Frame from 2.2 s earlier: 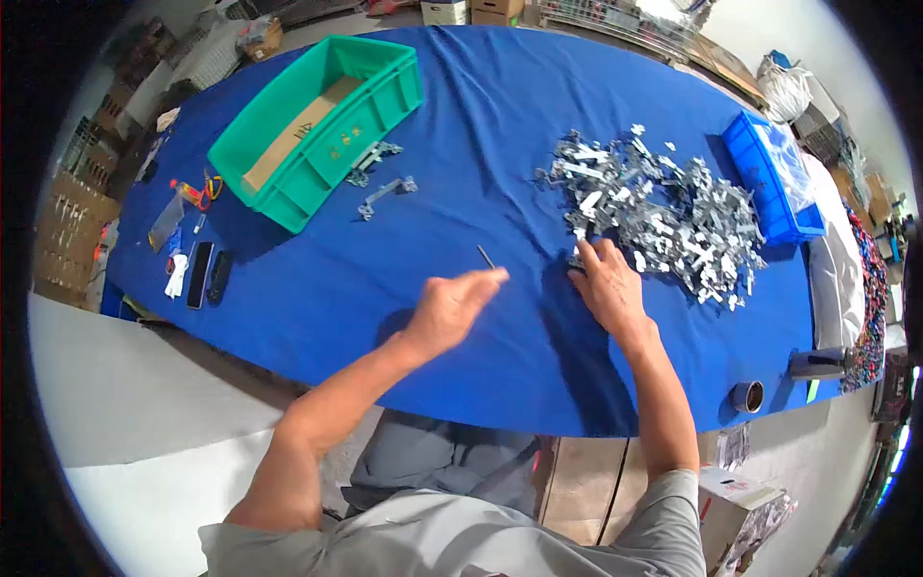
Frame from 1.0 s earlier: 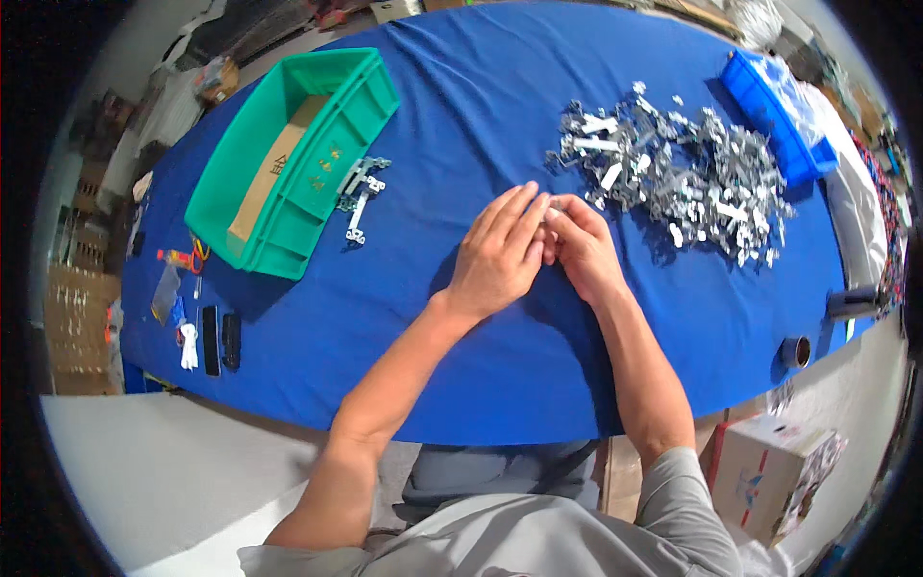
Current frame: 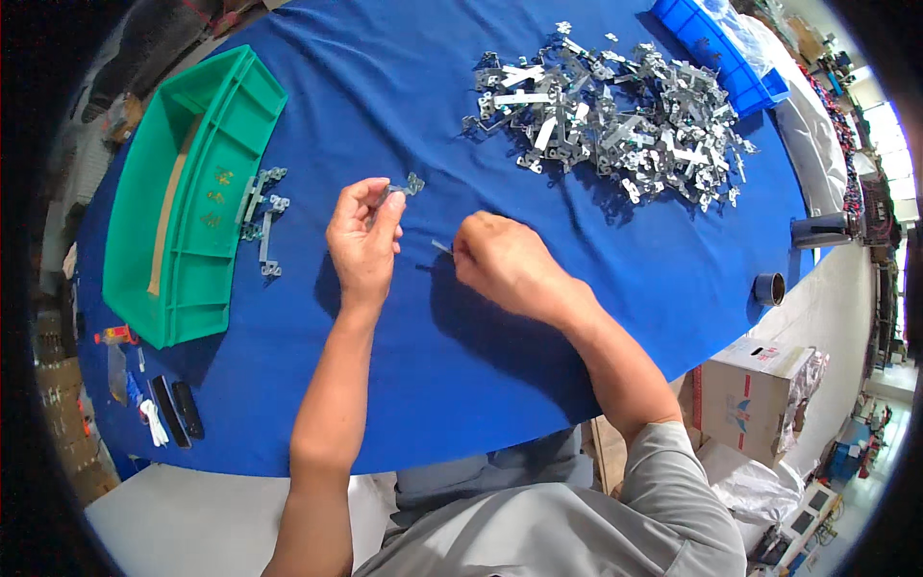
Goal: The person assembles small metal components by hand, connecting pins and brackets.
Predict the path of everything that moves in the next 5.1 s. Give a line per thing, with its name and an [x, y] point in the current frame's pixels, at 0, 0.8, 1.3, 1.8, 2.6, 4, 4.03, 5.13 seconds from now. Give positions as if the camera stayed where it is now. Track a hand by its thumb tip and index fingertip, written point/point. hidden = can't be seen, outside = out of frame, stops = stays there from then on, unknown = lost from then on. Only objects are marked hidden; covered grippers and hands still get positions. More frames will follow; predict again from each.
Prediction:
silver metal bracket: [395, 193] [410, 191] [404, 206] [405, 206] [410, 211] stops
thin metal pin: [443, 248] [446, 189] [447, 189] [439, 198] [440, 196] [450, 203] [449, 203] [443, 199]
left hand: [399, 194]/[389, 182] [395, 188]/[398, 181] [392, 194]/[400, 186] [391, 195]/[400, 187] [418, 211]/[415, 193] stops
right hand: [463, 249]/[470, 242] [453, 200]/[445, 207] [448, 201]/[445, 210] [445, 211]/[440, 214] [446, 210]/[446, 210] [455, 207]/[444, 206] stops

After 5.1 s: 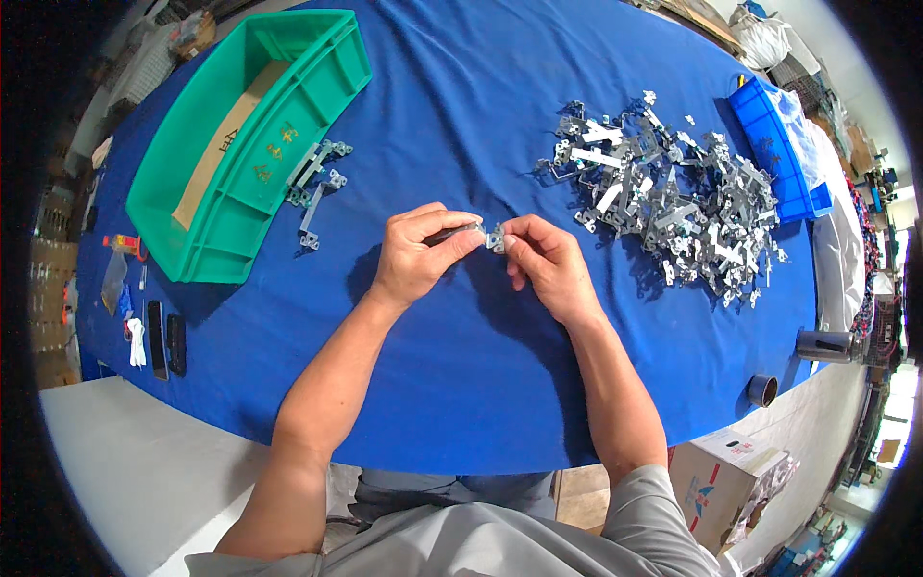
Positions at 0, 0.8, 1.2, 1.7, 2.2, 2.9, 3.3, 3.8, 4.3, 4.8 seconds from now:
thin metal pin: [500, 231] [506, 245] [504, 238] [505, 236] [499, 234] [501, 240] [505, 228] [519, 233] [497, 235] [500, 235]
right hand: [505, 236]/[495, 236] [509, 234]/[499, 235] [505, 235]/[496, 235] [506, 237]/[497, 237] [508, 231]/[494, 229] [501, 238]/[490, 239] [511, 230]/[496, 226] [527, 218]/[515, 215] [500, 240]/[496, 236] [501, 240]/[498, 232]

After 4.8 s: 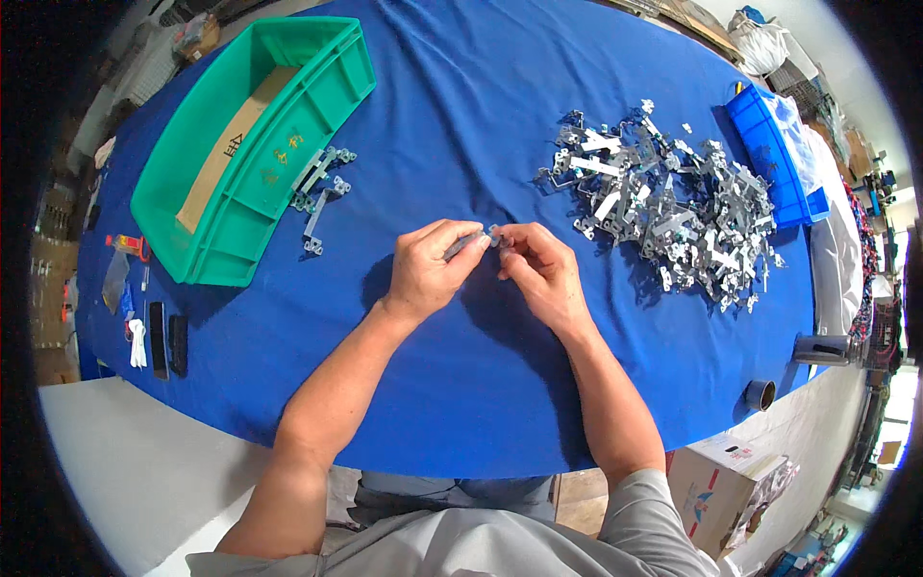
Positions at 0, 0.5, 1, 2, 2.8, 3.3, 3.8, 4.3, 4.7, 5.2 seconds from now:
silver metal bracket: [473, 239] [460, 228] [458, 224] [476, 243] [466, 233] [475, 242] [465, 232] [468, 236] [476, 243] [465, 233]

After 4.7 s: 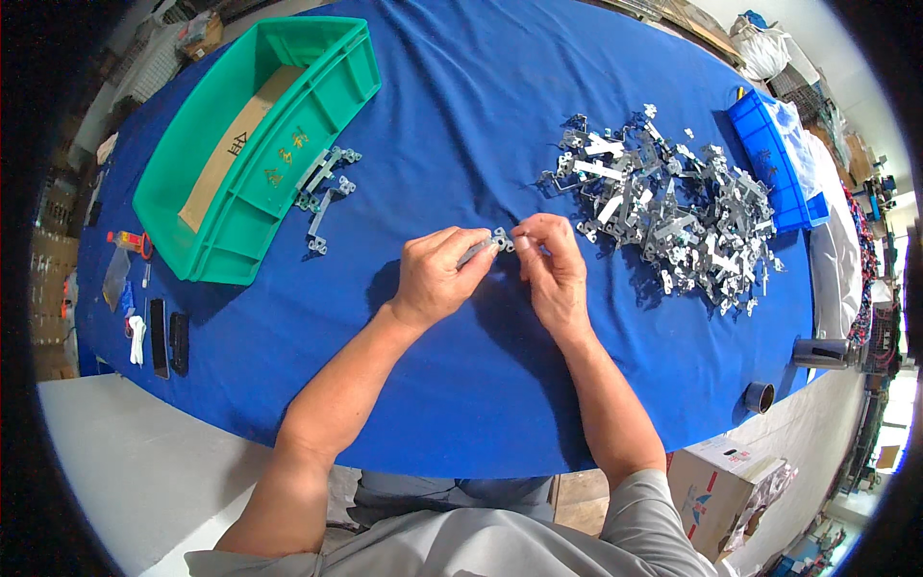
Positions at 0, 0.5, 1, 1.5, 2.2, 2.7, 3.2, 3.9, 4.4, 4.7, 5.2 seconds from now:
silver metal bracket: [480, 245] [470, 235] [473, 237] [480, 242] [478, 238] [487, 243] [479, 227] [475, 230] [477, 245] stops
thin metal pin: [518, 241] [504, 243] [502, 245] [532, 230] [505, 241] hidden hidden [500, 237] [503, 242] [498, 244] [499, 252]
left hand: [489, 245]/[486, 233] [481, 233]/[472, 225] [482, 235]/[477, 226] [489, 243]/[485, 233] [485, 237]/[481, 227] [478, 238]/[481, 236] [468, 222]/[479, 199] [466, 225]/[478, 218] [482, 247]/[480, 233] [484, 247]/[483, 236] [486, 252]/[486, 243]
right hand: [512, 242]/[513, 232] [505, 249]/[503, 240] [506, 251]/[506, 244] [521, 238]/[519, 230] [505, 247]/[506, 238] [510, 251]/[510, 239] [522, 236]/[519, 233] [503, 245]/[504, 242] [505, 249]/[499, 237] [509, 245]/[493, 236] [506, 245]/[496, 246]

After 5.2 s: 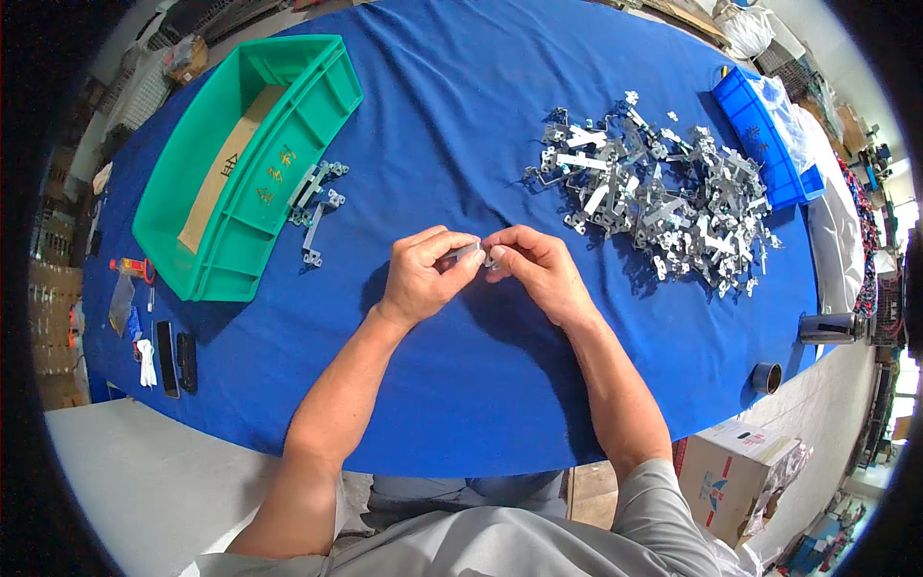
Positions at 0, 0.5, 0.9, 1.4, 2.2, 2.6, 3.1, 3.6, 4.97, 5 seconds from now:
thin metal pin: [489, 251] [501, 233] [493, 241] stops
right hand: [495, 244]/[486, 245] [509, 237]/[504, 233] [495, 250]/[493, 250] [501, 242]/[489, 235] [496, 252]/[488, 242] [501, 241]/[487, 239] [499, 245]/[490, 242] [498, 252]/[490, 245] [505, 240]/[490, 234] [503, 241]/[489, 236]

